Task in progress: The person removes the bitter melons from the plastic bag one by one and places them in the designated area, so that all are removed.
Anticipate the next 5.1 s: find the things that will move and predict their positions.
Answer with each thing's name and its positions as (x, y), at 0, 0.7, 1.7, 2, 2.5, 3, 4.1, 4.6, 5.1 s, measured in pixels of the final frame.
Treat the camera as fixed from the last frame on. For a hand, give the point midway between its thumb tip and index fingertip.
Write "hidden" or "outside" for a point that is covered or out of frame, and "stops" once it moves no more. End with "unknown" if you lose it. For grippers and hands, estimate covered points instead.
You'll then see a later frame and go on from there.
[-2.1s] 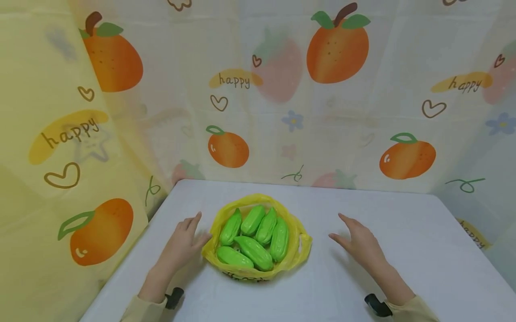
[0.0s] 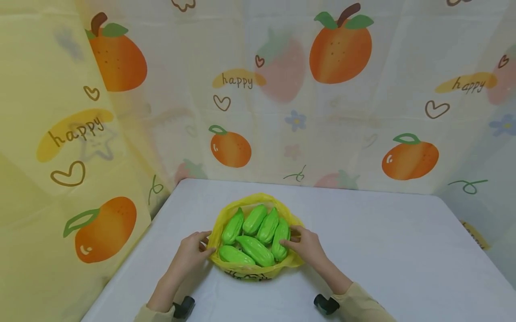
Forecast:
green bitter melon: (281, 241) (279, 240) (278, 237) (278, 237) (282, 233) (291, 227) (313, 218) (322, 217) (326, 219)
right hand: (280, 234) (278, 235) (275, 233) (275, 232) (280, 227) (289, 220) (313, 212) (320, 211) (324, 214)

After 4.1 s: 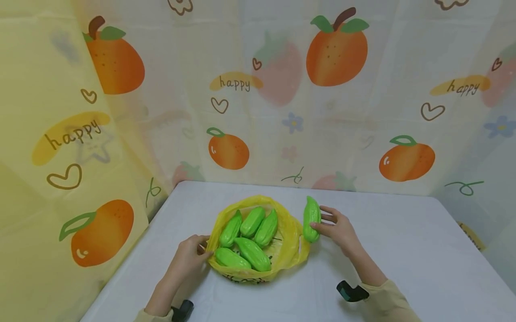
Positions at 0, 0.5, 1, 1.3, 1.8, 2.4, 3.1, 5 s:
green bitter melon: (311, 220) (319, 219) (322, 221) (326, 221) (333, 221) (336, 223) stops
right hand: (310, 214) (318, 213) (322, 215) (326, 216) (332, 217) (336, 218) (336, 220) (345, 217)

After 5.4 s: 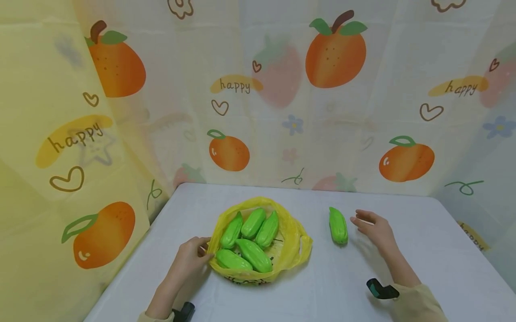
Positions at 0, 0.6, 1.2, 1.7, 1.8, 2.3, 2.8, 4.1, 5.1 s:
right hand: (348, 214) (330, 214) (303, 217) (283, 222) (280, 223) (265, 230) (257, 237) (253, 252) (253, 255)

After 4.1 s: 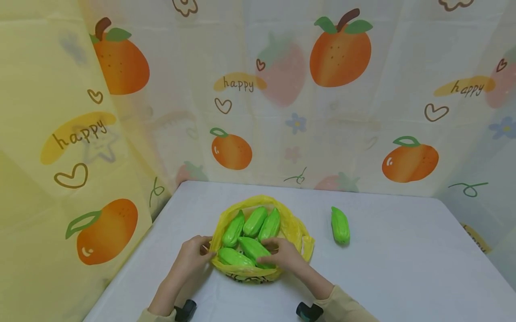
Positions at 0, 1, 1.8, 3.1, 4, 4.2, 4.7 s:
green bitter melon: (256, 252) (256, 252) (260, 248) (281, 226) (298, 218) (303, 217) (313, 216)
right hand: (254, 251) (255, 254) (258, 247) (280, 227) (298, 219) (303, 218) (311, 217)

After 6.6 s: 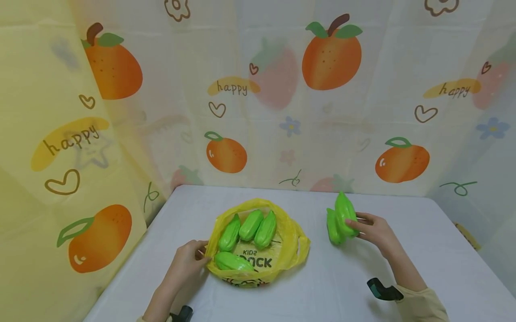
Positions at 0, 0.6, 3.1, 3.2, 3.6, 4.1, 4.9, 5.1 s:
green bitter melon: (346, 215) (355, 219) (354, 227) stops
right hand: (345, 218) (353, 222) (353, 228) (353, 228) (353, 228) (353, 228) (362, 221) (360, 218)

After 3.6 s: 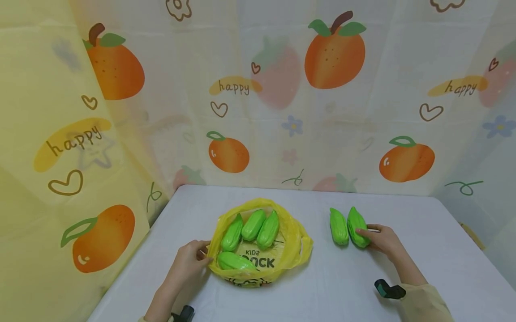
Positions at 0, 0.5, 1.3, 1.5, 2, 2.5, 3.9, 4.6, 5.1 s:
right hand: (356, 228) (356, 228) (365, 221) (363, 218) (342, 215) (320, 210) (276, 211) (271, 217) (268, 225)

